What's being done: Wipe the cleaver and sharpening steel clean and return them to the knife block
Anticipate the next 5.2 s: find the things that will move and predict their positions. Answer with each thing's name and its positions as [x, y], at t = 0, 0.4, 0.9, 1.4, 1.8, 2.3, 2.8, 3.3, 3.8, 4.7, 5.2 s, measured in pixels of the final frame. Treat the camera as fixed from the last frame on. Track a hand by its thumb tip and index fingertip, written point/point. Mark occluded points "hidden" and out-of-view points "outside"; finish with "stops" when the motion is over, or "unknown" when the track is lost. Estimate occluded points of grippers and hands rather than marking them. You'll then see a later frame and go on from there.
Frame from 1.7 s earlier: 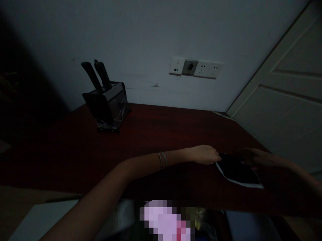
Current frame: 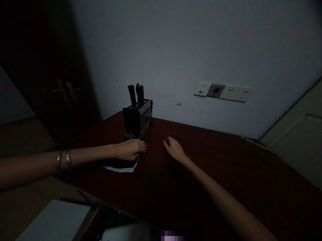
left hand: [138, 152]/[145, 156] [176, 140]/[174, 135] [180, 137]/[177, 132] [180, 137]/[177, 133] [180, 137]/[177, 133] [180, 135]/[179, 131] [185, 115]/[191, 111] [127, 88]/[126, 81] [134, 99]/[135, 96] [134, 98]/[136, 96] [134, 94]/[135, 93]
right hand: [164, 142]/[165, 142] [204, 144]/[206, 141] [205, 146]/[206, 144] stops

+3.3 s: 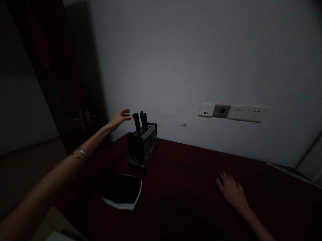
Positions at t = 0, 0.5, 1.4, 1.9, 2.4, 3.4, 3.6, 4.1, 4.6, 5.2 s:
steel cleaver with black handle: [138, 130] [138, 129] [138, 128] [138, 126] [135, 120] [127, 102] [129, 96] [175, 116] [208, 141] [213, 156]
left hand: [132, 117]/[131, 110] [138, 126]/[140, 122] [138, 125]/[140, 123] [138, 122]/[140, 120] [136, 113]/[138, 111] [128, 83]/[130, 82] [129, 76]/[133, 74] [180, 105]/[181, 100] [216, 146]/[217, 138] [214, 161]/[226, 155]
right hand: [218, 180]/[220, 175] [218, 180]/[220, 174] [218, 180]/[220, 174] [218, 180]/[220, 174] [218, 180]/[220, 175] [217, 180]/[220, 174] [219, 177]/[221, 172] [228, 142]/[220, 147] [223, 148]/[212, 154] [219, 152]/[215, 155]

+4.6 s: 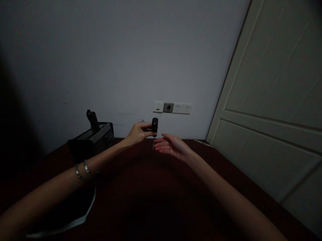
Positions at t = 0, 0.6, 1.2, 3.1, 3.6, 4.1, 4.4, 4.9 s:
black cloth with white edge: [65, 214] [65, 214] [65, 214] [88, 188] [142, 129] [156, 146] stops
steel cleaver with black handle: [154, 133] [158, 143] [157, 142] [156, 150] [155, 154] [161, 154] stops
left hand: [157, 134]/[158, 129] [156, 146]/[162, 140] [155, 156]/[163, 152] [95, 171]/[97, 174] [146, 125]/[145, 127] [156, 145]/[160, 139] [158, 152]/[163, 143] [161, 150]/[163, 139]
right hand: [162, 135]/[155, 142] [161, 139]/[158, 142] [157, 141]/[158, 148] [163, 154]/[161, 155] [161, 157]/[160, 159] [163, 156]/[161, 157] [163, 155]/[162, 158] [163, 156]/[161, 160]

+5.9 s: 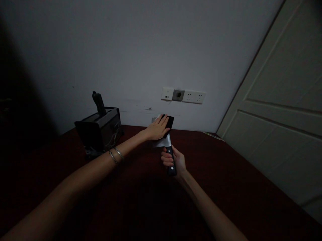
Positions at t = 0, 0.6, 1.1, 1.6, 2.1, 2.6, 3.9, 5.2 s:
black cloth with white edge: [164, 126] [167, 131] [166, 133] [165, 135] [165, 135] [160, 129] [166, 134] [165, 128]
left hand: [171, 131]/[169, 120] [172, 134]/[171, 122] [169, 136]/[169, 123] [167, 140]/[168, 127] [166, 140]/[169, 127] [162, 135]/[165, 123] [168, 140]/[170, 126] [168, 133]/[169, 120]

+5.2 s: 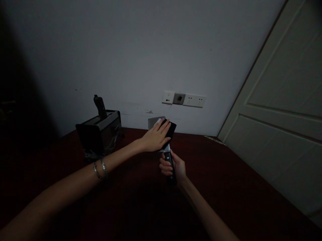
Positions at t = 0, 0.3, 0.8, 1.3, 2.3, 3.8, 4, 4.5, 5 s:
black cloth with white edge: [166, 132] [161, 123] [161, 126] [158, 126] [173, 135] [170, 137] [167, 137] [156, 120] [145, 133]
steel cleaver with black handle: [164, 149] [162, 148] [163, 147] [165, 144] [168, 143] [167, 144] [165, 146] [162, 145] [166, 141]
left hand: [169, 137]/[170, 123] [166, 127]/[165, 116] [166, 130]/[165, 118] [161, 131]/[161, 119] [177, 143]/[179, 128] [172, 147]/[176, 132] [172, 147]/[174, 132] [160, 121]/[160, 113] [147, 130]/[148, 129]
right hand: [168, 150]/[166, 159] [167, 151]/[165, 160] [169, 149]/[167, 158] [171, 148]/[170, 156] [173, 146]/[171, 155] [171, 147]/[170, 156] [170, 148]/[168, 158] [169, 149]/[167, 157] [173, 146]/[171, 153]

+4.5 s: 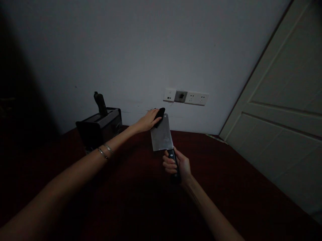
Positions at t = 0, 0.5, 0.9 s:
black cloth with white edge: [157, 117] [146, 131] [149, 155]
left hand: [161, 118]/[161, 111] [148, 128]/[149, 127] [155, 154]/[153, 154]
right hand: [171, 147]/[170, 156] [175, 144]/[173, 151] [171, 143]/[166, 148]

